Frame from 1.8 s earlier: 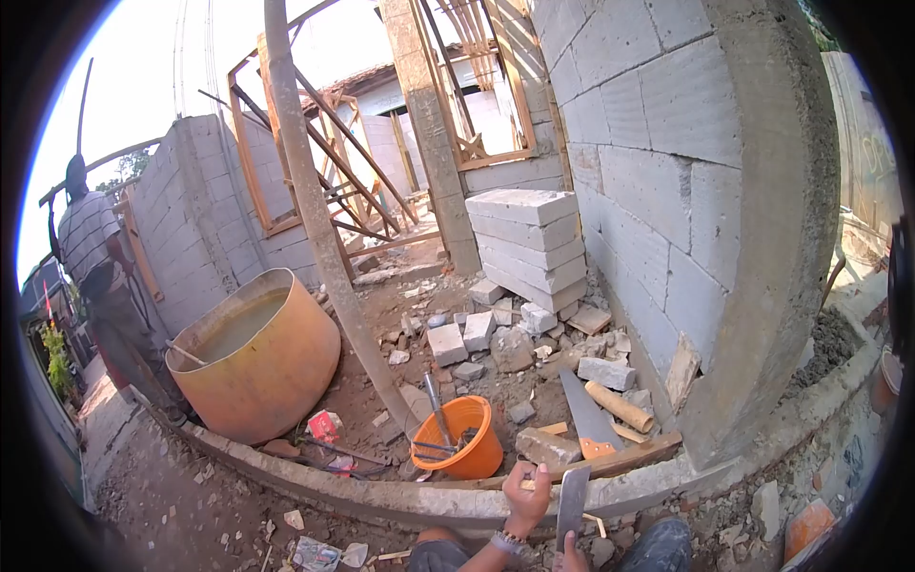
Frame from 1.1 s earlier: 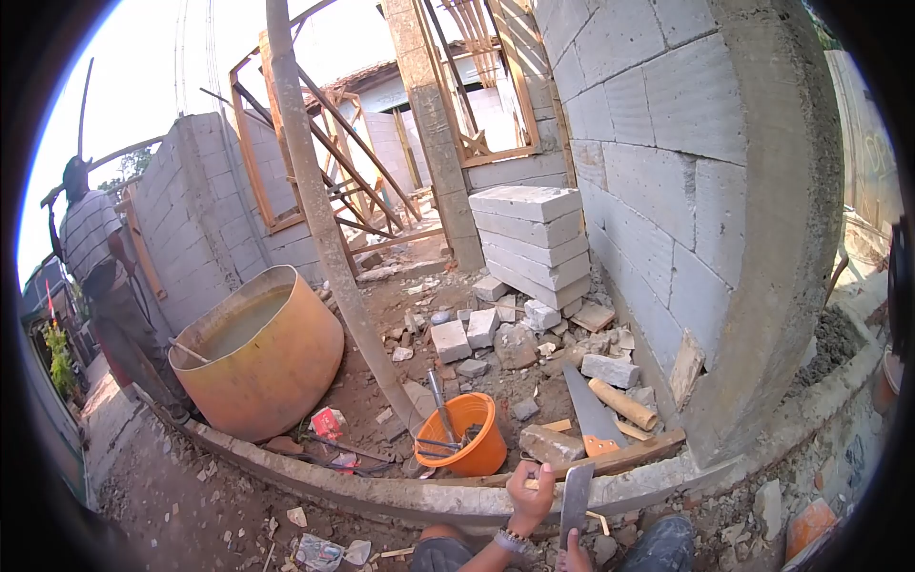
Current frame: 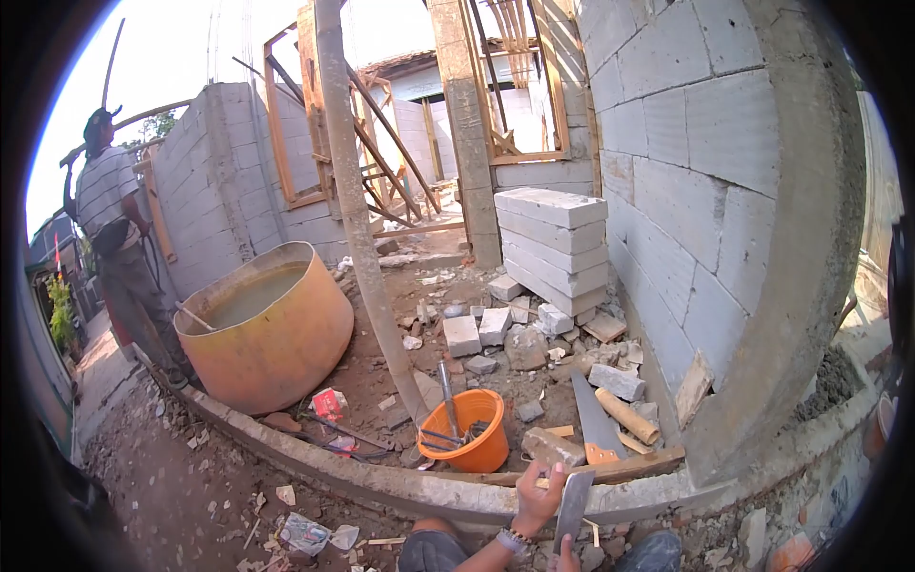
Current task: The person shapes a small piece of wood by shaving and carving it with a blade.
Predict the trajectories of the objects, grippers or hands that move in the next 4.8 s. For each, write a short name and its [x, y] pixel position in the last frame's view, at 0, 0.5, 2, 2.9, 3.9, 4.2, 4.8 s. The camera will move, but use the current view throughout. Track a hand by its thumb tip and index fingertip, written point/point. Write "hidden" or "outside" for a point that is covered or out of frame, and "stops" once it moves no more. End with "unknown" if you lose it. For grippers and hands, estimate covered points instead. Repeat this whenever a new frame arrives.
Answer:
small flat wooden stick: [555, 492] [557, 494] [557, 490] [564, 492] [565, 476] [555, 470] [533, 464]
left hand: [561, 465]/[550, 477] [564, 468]/[552, 480] [553, 470]/[545, 481] [573, 472]/[563, 482] [577, 457]/[566, 470] [565, 452]/[556, 465] [544, 446]/[538, 461]

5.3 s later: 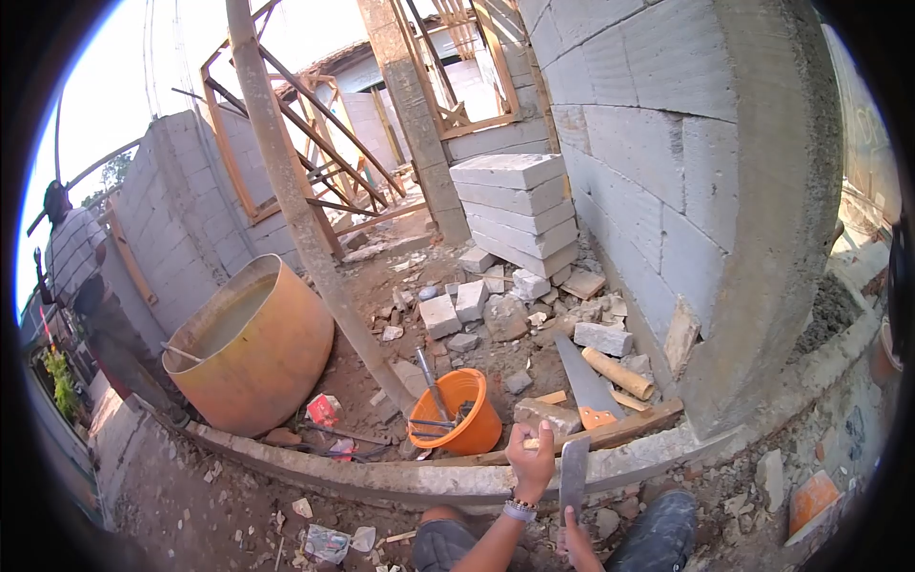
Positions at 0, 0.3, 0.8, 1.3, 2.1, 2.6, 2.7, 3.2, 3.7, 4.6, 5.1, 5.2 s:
broad steel machete: [572, 483] [574, 483] [573, 485] [574, 485] [573, 484] [570, 482] [571, 480] [586, 474] [580, 469] [574, 457] [594, 446] [586, 452]
small flat wooden stick: [536, 445] [546, 445] [554, 441] [555, 435] [542, 435] [545, 456] [544, 455] [538, 458] [545, 458] stops
left hand: [545, 423]/[536, 438] [558, 424]/[545, 438] [567, 421]/[555, 433] [566, 413]/[555, 426] [554, 414]/[545, 429] [537, 440]/[543, 442] [536, 438]/[543, 440] [526, 441]/[532, 440] [527, 437]/[533, 440] [548, 438]/[539, 432] [542, 442]/[536, 436] [541, 441]/[535, 436]
right hand: [572, 509]/[561, 531] [575, 508]/[563, 530] [572, 508]/[561, 529] [571, 511]/[568, 536] [571, 509]/[570, 535] [570, 510]/[568, 532] [569, 511]/[569, 531] [582, 506]/[576, 528] [582, 511]/[577, 520] [573, 504]/[574, 510] [589, 496]/[581, 504] [579, 498]/[573, 506]

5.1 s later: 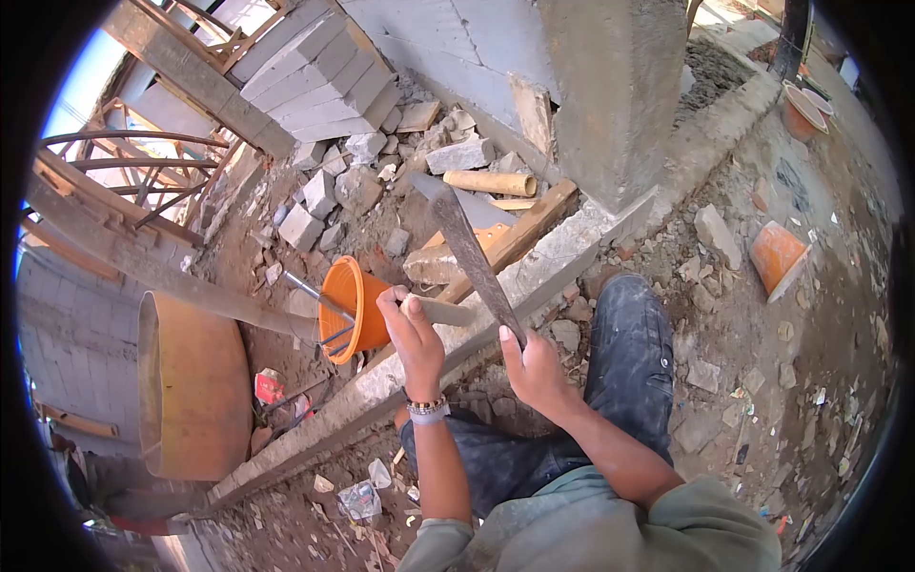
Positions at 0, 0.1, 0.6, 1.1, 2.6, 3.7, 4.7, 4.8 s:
broad steel machete: [479, 272] [477, 282] [456, 271] [471, 297] [488, 250] [483, 284] [473, 278] [475, 306]
right hand: [505, 332]/[508, 342] [497, 338]/[502, 348] [494, 334]/[497, 343] [500, 344]/[509, 362] [503, 323]/[506, 337] [500, 334]/[498, 357] [493, 340]/[497, 347] [499, 351]/[508, 359]

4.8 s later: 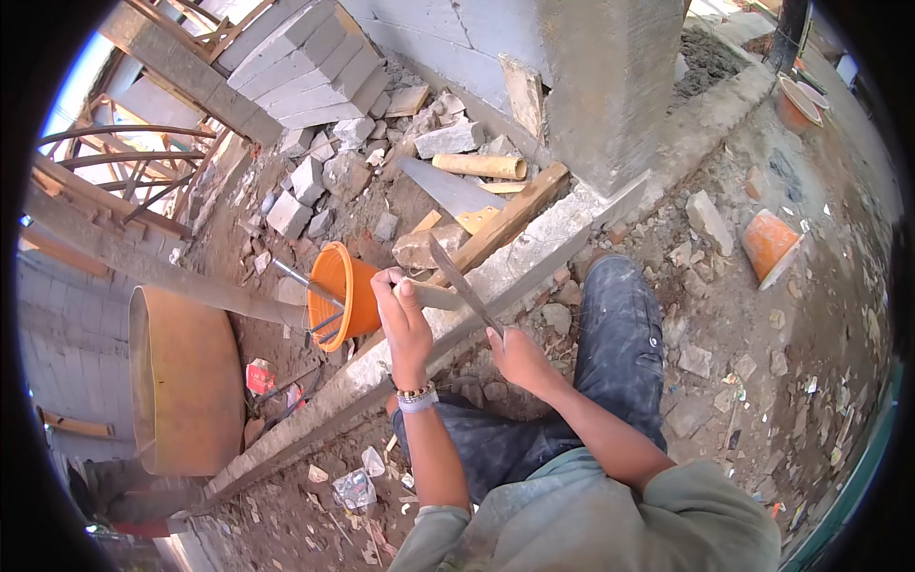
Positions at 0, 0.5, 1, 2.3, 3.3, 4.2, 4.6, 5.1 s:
broad steel machete: [466, 289] [499, 237] [470, 266] [467, 283] [457, 281] [498, 240] [474, 294] [458, 289]
small flat wooden stick: [430, 295] [426, 296] [426, 295] [426, 292] [423, 288] [400, 288] [408, 287] [414, 295]
left hand: [403, 280]/[403, 279] [400, 281]/[402, 280] [400, 282]/[401, 281] [400, 273]/[401, 274] [405, 271]/[422, 267] [384, 269]/[411, 289] [383, 266]/[410, 283] [386, 265]/[413, 281]
right hand: [491, 335]/[499, 343] [495, 307]/[494, 321] [489, 316]/[490, 342] [486, 323]/[493, 352] [482, 316]/[480, 329] [475, 309]/[476, 300] [489, 320]/[485, 334] [476, 327]/[478, 328]

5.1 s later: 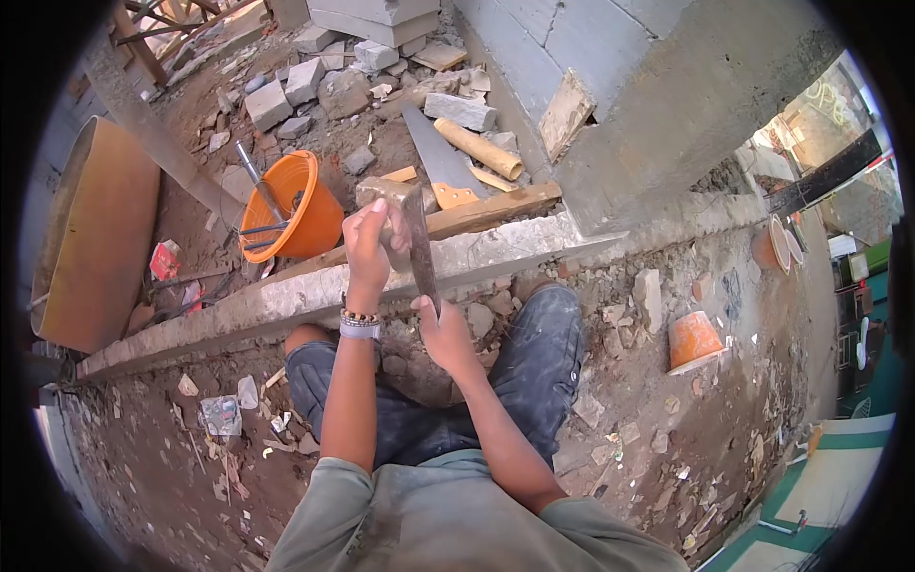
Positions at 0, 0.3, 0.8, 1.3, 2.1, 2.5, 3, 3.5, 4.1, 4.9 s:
broad steel machete: [420, 255] [457, 249] [419, 253] [467, 226] [428, 246] [425, 246] [426, 245] [431, 252] [430, 245] [474, 234]
small flat wooden stick: [392, 243] [397, 247] [399, 248] [401, 246] [402, 244] [401, 243] [402, 244] [404, 247] stops
right hand: [423, 300]/[421, 300] [463, 277]/[432, 290] [422, 302]/[419, 313] [442, 282]/[432, 283] [433, 295]/[424, 301] [430, 288]/[420, 311] [431, 291]/[420, 308] [427, 291]/[415, 316] [433, 292]/[421, 320] [452, 278]/[434, 294]

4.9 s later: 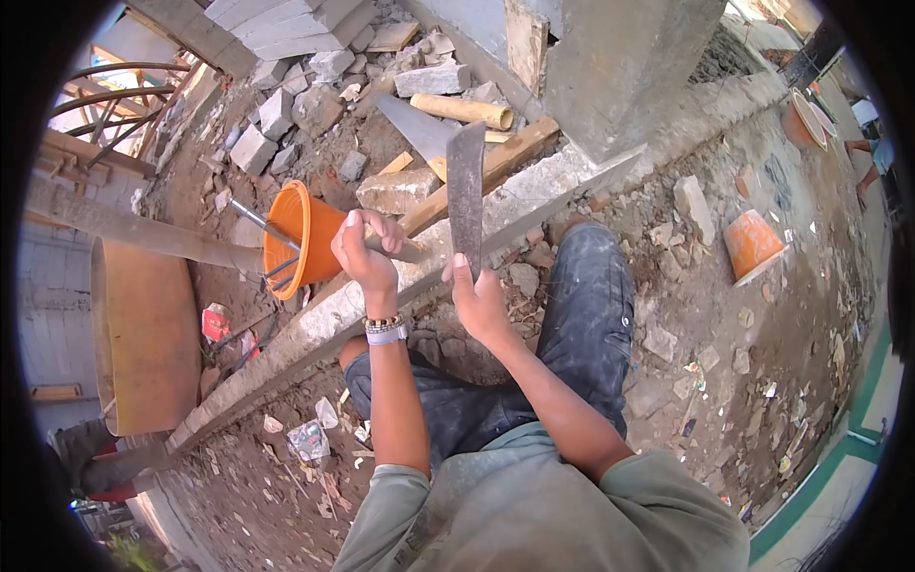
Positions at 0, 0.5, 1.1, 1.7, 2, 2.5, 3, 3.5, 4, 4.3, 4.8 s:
broad steel machete: [466, 204] [449, 218] [412, 237] [451, 188] [424, 231] [462, 171] [428, 234] [429, 204] [436, 233] [460, 185] [450, 225]
right hand: [456, 258]/[447, 279] [449, 268]/[441, 296] [433, 287]/[443, 298] [453, 258]/[442, 273] [441, 276]/[443, 301] [458, 253]/[445, 272] [443, 279]/[450, 308] [438, 272]/[438, 287] [452, 271]/[446, 306] [447, 257]/[442, 274] [459, 261]/[454, 297]

